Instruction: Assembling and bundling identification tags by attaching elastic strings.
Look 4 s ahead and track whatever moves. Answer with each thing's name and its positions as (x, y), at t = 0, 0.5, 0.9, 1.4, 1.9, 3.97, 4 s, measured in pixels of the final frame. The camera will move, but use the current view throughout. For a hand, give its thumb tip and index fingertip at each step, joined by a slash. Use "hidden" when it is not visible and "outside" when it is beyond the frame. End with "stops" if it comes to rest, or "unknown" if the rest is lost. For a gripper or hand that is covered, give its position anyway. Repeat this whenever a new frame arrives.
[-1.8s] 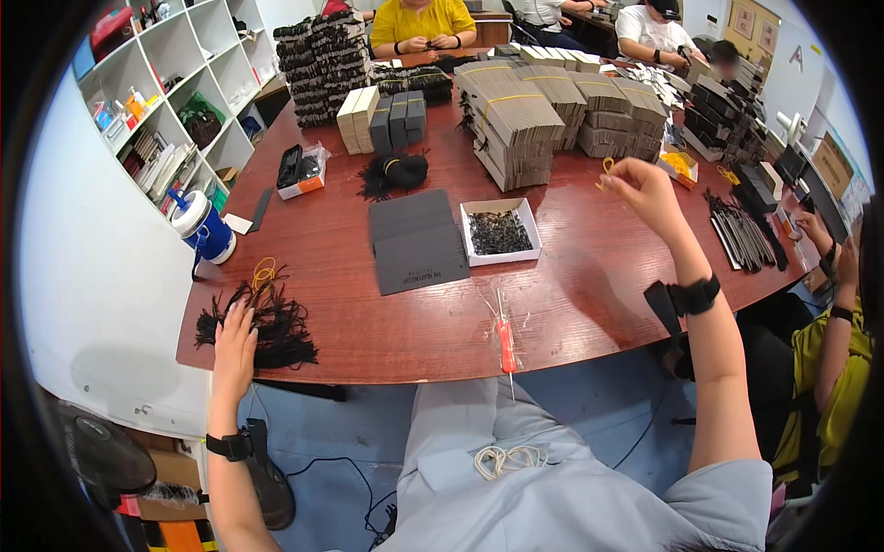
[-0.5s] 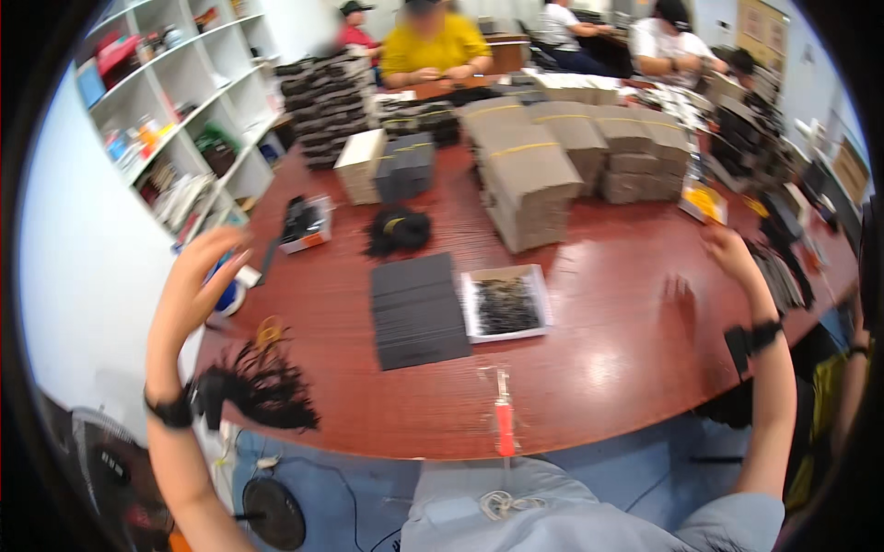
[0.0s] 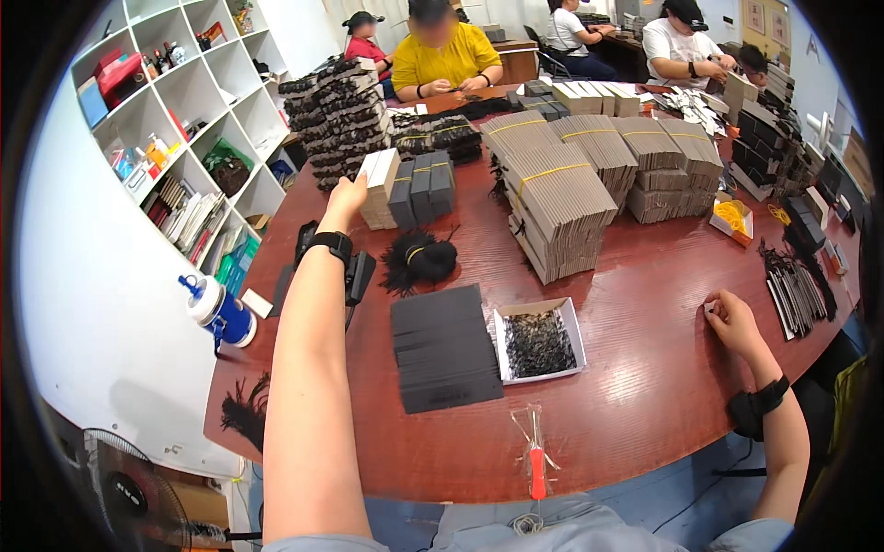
stack of beige tags: (369, 188) (357, 189) (316, 177) (444, 448) (448, 447) (448, 505) (444, 510)
yellow rubber band: hidden hidden hidden (446, 460) hidden (464, 528) outside
left hand: (368, 170)/(343, 177) (351, 183)/(343, 187) (279, 181)/(275, 164) (410, 499)/(421, 485) (461, 502)/(423, 423) outside/(426, 477) outside/(437, 483)
right hand: (711, 315)/(710, 301) (710, 313)/(714, 303) (715, 320)/(717, 307) (548, 510)/(539, 494) (466, 471)/(471, 446) (517, 535)/(524, 524) outside/(523, 548)

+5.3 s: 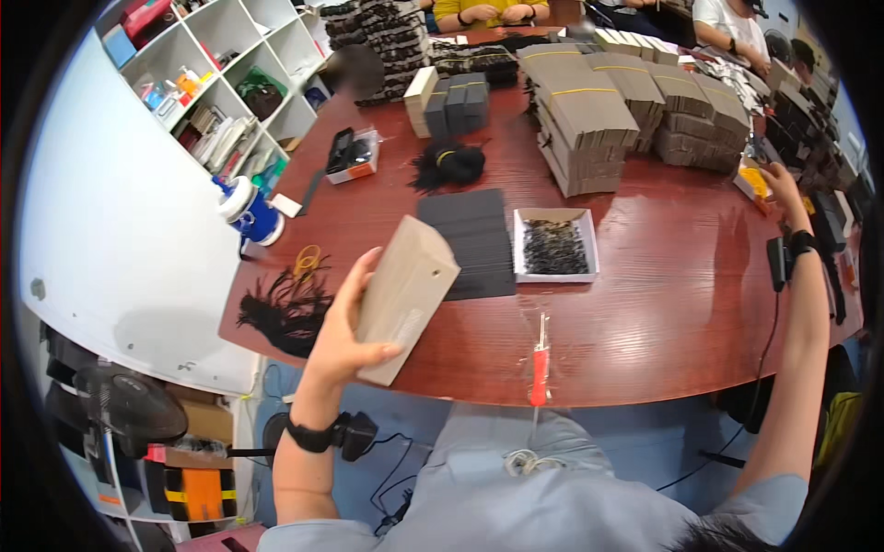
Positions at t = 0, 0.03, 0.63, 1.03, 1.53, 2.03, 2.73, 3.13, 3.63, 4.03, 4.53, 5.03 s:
stack of beige tags: (405, 297) (405, 299) (366, 255) (387, 258) (382, 252) (387, 258) (388, 256) (383, 253) (381, 249) (379, 245) (368, 246) (368, 246)
left hand: (401, 355)/(378, 252) (403, 350)/(382, 253) (356, 296)/(348, 206) (363, 292)/(383, 214) (414, 249)/(393, 208) (399, 228)/(384, 194) (401, 233)/(387, 200) (405, 280)/(387, 240) unknown
right hand: (765, 173)/(770, 165) (764, 169)/(770, 161) (756, 224)/(761, 193) (728, 267)/(731, 234) (692, 277)/(693, 248) (703, 289)/(700, 270) (706, 300)/(702, 289) (697, 320)/(692, 309) (694, 334)/(688, 325) (683, 343)/(680, 331) (690, 366)/(687, 352) (679, 372)/(676, 360)

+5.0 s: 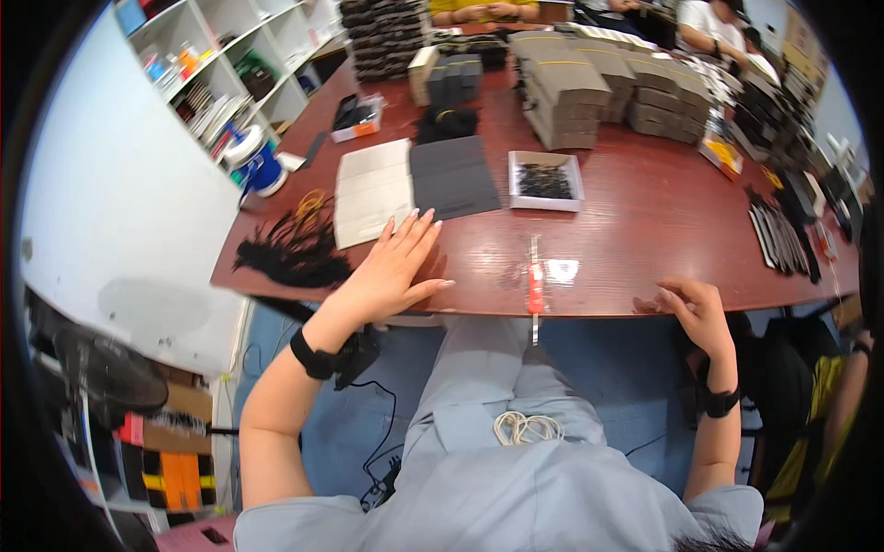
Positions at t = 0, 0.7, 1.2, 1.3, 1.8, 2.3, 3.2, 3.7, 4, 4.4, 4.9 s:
black elastic string: hidden hidden hidden hidden hidden (256, 228) (296, 227) (260, 121) (260, 137) (387, 310) (472, 270)
left hand: (437, 279)/(428, 220) (320, 267)/(306, 241) (290, 271)/(276, 246) (289, 274)/(280, 254) (299, 273)/(294, 258) (305, 278)/(298, 264) (303, 277)/(298, 261) (306, 275)/(300, 257) (271, 273)/(261, 252) (348, 291)/(387, 267) (420, 263)/(436, 267)
right hand: (666, 295)/(661, 285) (619, 301)/(611, 297) (615, 277)/(607, 274) (584, 256)/(575, 247) (299, 228)/(297, 221) (257, 223)/(256, 217) (298, 214)/(296, 212) (225, 67)/(224, 73) (251, 104)/(258, 102) (390, 280)/(391, 262) (532, 289)/(535, 287)

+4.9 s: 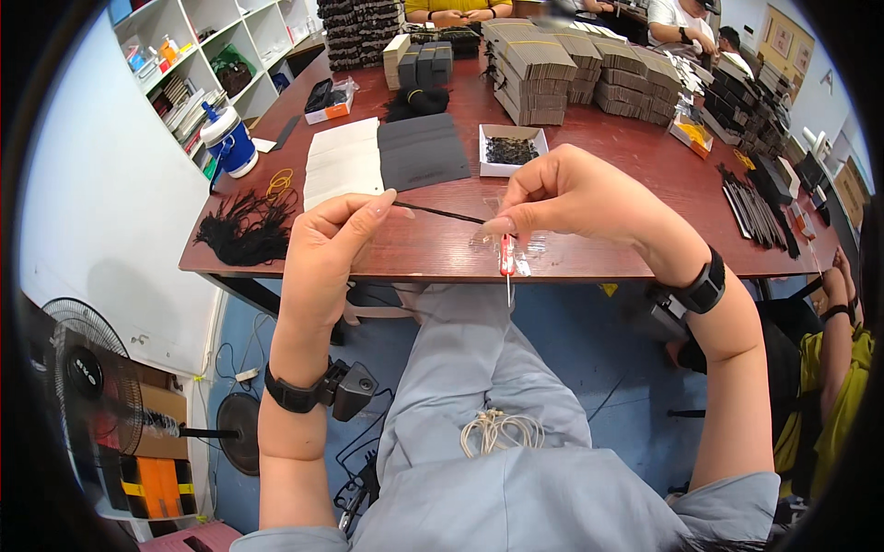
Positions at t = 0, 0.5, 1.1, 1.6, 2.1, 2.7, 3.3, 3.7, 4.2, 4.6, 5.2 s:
black elastic string: (439, 213) (411, 162) (458, 185) (484, 186) (346, 193) (456, 170) (456, 173) (453, 162) (444, 158) (431, 152) (407, 149)
left hand: (385, 202)/(402, 211) (333, 151)/(343, 158) (414, 162)/(425, 149) (442, 132)/(448, 140) (305, 65)/(318, 64) (451, 97)/(457, 102) (461, 117)/(465, 119) (451, 101)/(451, 104) (421, 83)/(426, 85) (409, 78)/(417, 82) (381, 69)/(391, 70)
right hand: (501, 233)/(505, 233) (559, 130)/(563, 151) (528, 179)/(540, 185) (500, 153)/(513, 164) (533, 158)/(533, 142) (522, 164)/(522, 158) (522, 131)/(524, 138) (521, 124)/(521, 134) (523, 149)/(527, 149) (528, 144)/(530, 138) (471, 177)/(462, 159)

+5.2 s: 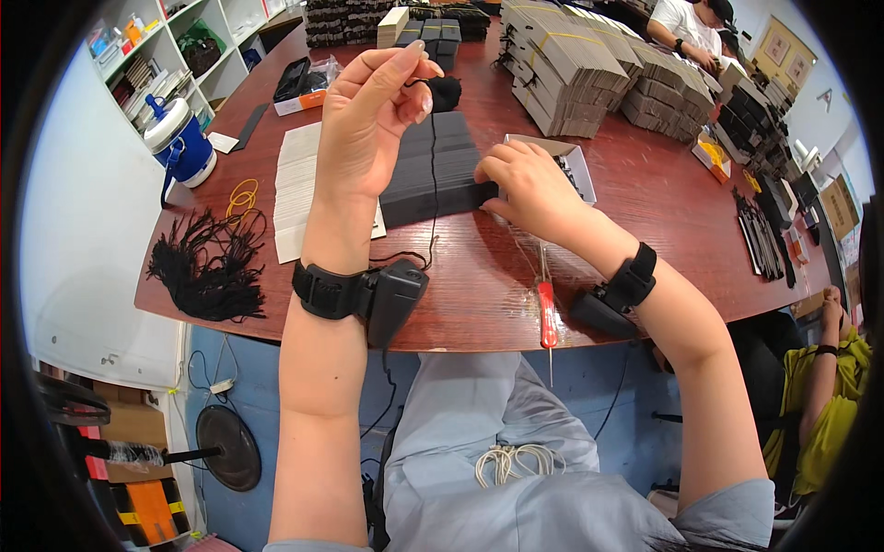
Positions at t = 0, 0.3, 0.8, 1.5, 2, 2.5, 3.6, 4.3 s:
black elastic string: (434, 186) (451, 187) (388, 160) (391, 174) (391, 179) (395, 174) (408, 165) (418, 162)
stack of dark gray tags: (434, 172) (433, 176) (431, 168) (427, 169) (427, 179) (431, 178) (423, 165) (424, 156)
left hand: (399, 54)/(413, 57) (406, 58)/(419, 58) (305, 50)/(323, 44) (316, 47)/(334, 41) (319, 49)/(333, 46) (320, 46)/(336, 45) (330, 52)/(347, 48) (374, 61)/(391, 56)
right hand: (492, 203)/(483, 180) (492, 221)/(491, 208) (480, 196)/(479, 175) (476, 222)/(470, 193) (479, 237)/(479, 189) (481, 236)/(485, 187) (454, 215)/(457, 175) (456, 231)/(458, 171)

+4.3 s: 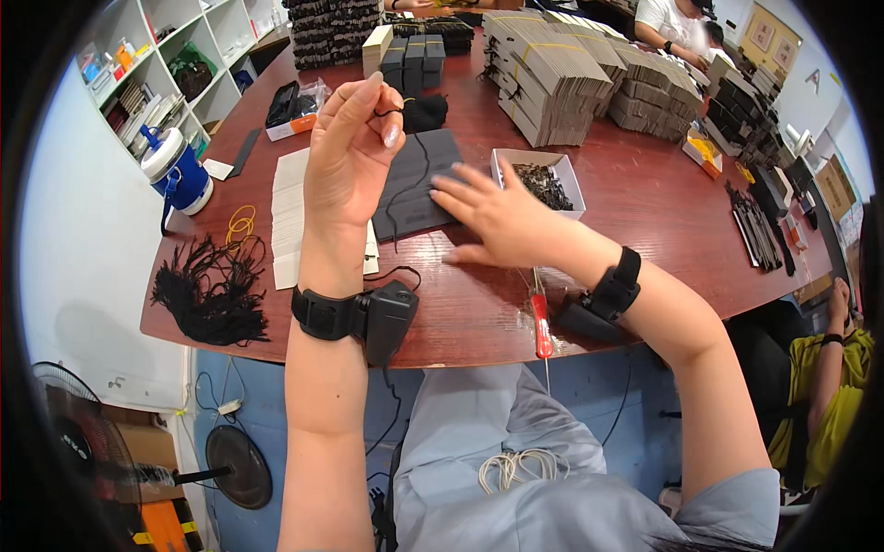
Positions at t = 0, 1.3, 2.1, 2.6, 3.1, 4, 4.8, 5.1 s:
black elastic string: (406, 188) (401, 222) (401, 223) (402, 223) (491, 204) (532, 167) (511, 190) (508, 195)
left hand: (357, 91)/(373, 85) (511, 177)/(508, 182) (514, 191)/(513, 186) (519, 190)/(512, 186) (461, 134)/(468, 139) (513, 184)/(505, 194) (493, 163)/(492, 175) (486, 157)/(487, 165)
right hand: (451, 248)/(450, 189) (531, 188)/(529, 178) (528, 181)/(520, 187) (522, 198)/(520, 198) (515, 246)/(495, 232) (569, 148)/(546, 142) (537, 193)/(544, 184) (525, 212)/(535, 202)

